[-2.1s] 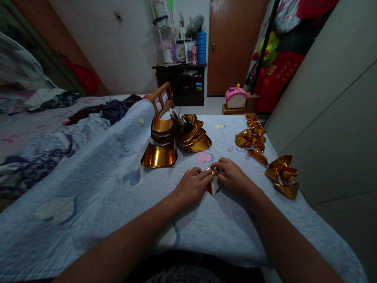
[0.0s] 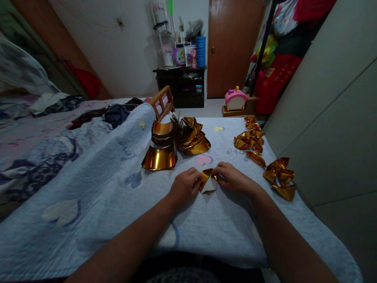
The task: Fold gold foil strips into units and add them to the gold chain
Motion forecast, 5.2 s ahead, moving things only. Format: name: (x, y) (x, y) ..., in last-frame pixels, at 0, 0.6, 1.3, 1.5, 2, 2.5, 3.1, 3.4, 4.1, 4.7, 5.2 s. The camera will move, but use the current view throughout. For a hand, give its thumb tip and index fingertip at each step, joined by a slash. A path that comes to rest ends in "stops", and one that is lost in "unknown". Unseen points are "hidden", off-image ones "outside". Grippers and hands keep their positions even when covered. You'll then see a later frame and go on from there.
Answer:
folded gold foil piece: (208, 181) (207, 179) (205, 173) (204, 175) (204, 175) (204, 175) (203, 175) (202, 174) (201, 177) stops
left hand: (200, 180)/(202, 184) (206, 190)/(205, 191) (196, 184)/(200, 184) (198, 186)/(201, 185) (199, 183)/(200, 184) (198, 182)/(200, 184) (197, 181)/(199, 182) (196, 181)/(197, 182) (197, 182)/(195, 184) stops
right hand: (220, 180)/(210, 178) (220, 180)/(211, 179) (216, 177)/(210, 178) (214, 176)/(211, 179) (215, 176)/(208, 173) (214, 176)/(207, 174) (213, 178)/(209, 179) (212, 178)/(207, 181) (211, 179)/(209, 183) stops

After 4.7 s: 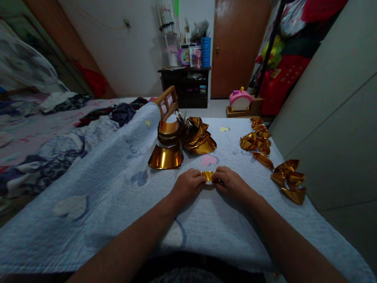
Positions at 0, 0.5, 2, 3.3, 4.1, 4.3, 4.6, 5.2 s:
left hand: (205, 183)/(205, 184) (205, 182)/(208, 183) (206, 177)/(204, 178) (206, 174)/(203, 181) (205, 176)/(206, 168) (206, 178)/(210, 177) (206, 178)/(208, 179) (204, 183)/(207, 179)
right hand: (217, 182)/(212, 185) (216, 181)/(213, 184) (215, 178)/(215, 181) (216, 175)/(219, 181) (223, 175)/(223, 182) (223, 174)/(223, 180) (222, 174)/(221, 173) (205, 179)/(213, 176)

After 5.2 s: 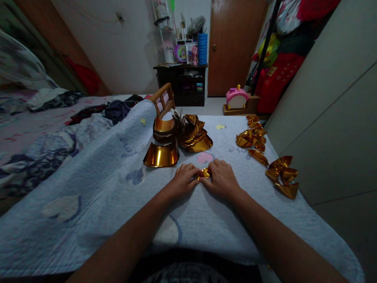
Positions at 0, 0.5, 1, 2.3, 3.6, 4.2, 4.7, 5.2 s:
folded gold foil piece: (204, 174) (206, 173) (207, 174) (205, 169) (205, 166) (206, 162) stops
left hand: (200, 180)/(203, 177) (198, 181)/(203, 177) (197, 181)/(203, 177) (199, 175)/(197, 171) (200, 172)/(197, 168) (196, 167)/(201, 166) (195, 166)/(199, 164) (197, 168)/(200, 162)
right hand: (201, 177)/(209, 173) (213, 172)/(217, 168) (222, 169)/(222, 167) (218, 169)/(215, 169) (217, 165)/(213, 169) (218, 165)/(215, 167) (216, 166)/(213, 165) (215, 166)/(211, 167)

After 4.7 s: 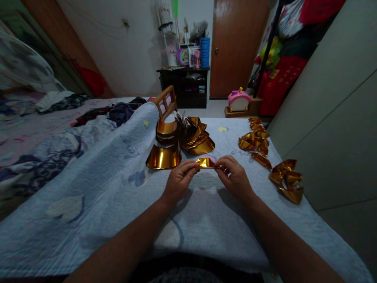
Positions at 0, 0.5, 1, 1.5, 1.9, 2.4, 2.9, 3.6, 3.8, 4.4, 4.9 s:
folded gold foil piece: (206, 164) (206, 164) (205, 164) (204, 168) (204, 170) (205, 170) (206, 170) (204, 171) (205, 171) (206, 174) (208, 183)
left hand: (197, 169)/(201, 166) (199, 171)/(202, 165) (198, 170)/(198, 169) (200, 172)/(195, 169) (200, 172)/(200, 167) (199, 170)/(199, 168) (202, 175)/(200, 170) (202, 174)/(201, 171) (202, 174)/(201, 172) (203, 178)/(204, 174) (204, 185)/(206, 180)
right hand: (218, 168)/(215, 168) (217, 169)/(214, 170) (218, 170)/(215, 170) (214, 172)/(212, 167) (211, 173)/(212, 174) (213, 172)/(212, 169) (211, 178)/(213, 171) (212, 173)/(213, 174) (212, 172)/(213, 175) (214, 171)/(214, 176) (216, 182)/(212, 179)

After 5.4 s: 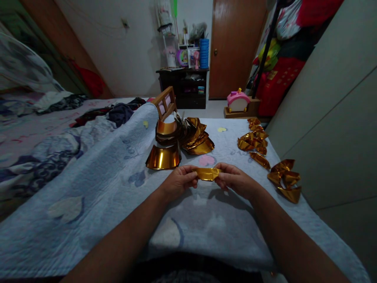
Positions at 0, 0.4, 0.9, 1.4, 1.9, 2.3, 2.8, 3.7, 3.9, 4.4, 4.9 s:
left hand: (199, 175)/(200, 172) (200, 174)/(200, 173) (200, 177)/(199, 177) (199, 177)/(198, 178) (200, 182)/(198, 180) (200, 182)/(197, 181) (200, 180)/(199, 180) (202, 182)/(198, 182) (202, 181)/(199, 179) (200, 180)/(203, 182) (198, 178)/(204, 180)
right hand: (217, 174)/(215, 175) (216, 176)/(216, 175) (215, 179)/(217, 178) (217, 180)/(218, 180) (217, 182)/(217, 180) (216, 182)/(218, 182) (218, 183)/(218, 182) (216, 181)/(219, 178) (217, 179)/(219, 176) (219, 172)/(217, 166) (215, 172)/(218, 172)

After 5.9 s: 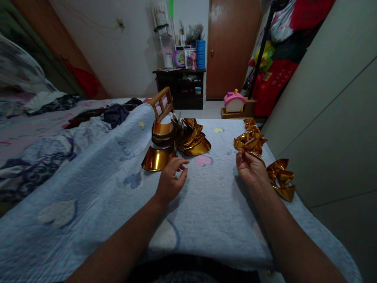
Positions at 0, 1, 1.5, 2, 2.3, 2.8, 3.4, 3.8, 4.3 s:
folded gold foil piece: (252, 156) (260, 161) stops
flat gold foil sheet: (157, 159) (157, 159) (157, 159) (157, 159) (157, 156) (156, 155) (154, 156) (194, 165) (211, 170)
left hand: (185, 169)/(190, 164) (178, 165)/(173, 156) (176, 168)/(176, 159) (175, 166)/(175, 162) (173, 164)/(173, 164) (173, 163)/(171, 164) (169, 160)/(173, 158) (192, 175)/(197, 176) (194, 184)/(202, 185)
right hand: (241, 151)/(246, 149) (225, 161)/(227, 159) (235, 161)/(234, 162) (239, 160)/(239, 161) (232, 162)/(232, 163) (228, 164)/(227, 166) (224, 166)/(223, 168) (219, 159)/(216, 162) (219, 165)/(220, 161)

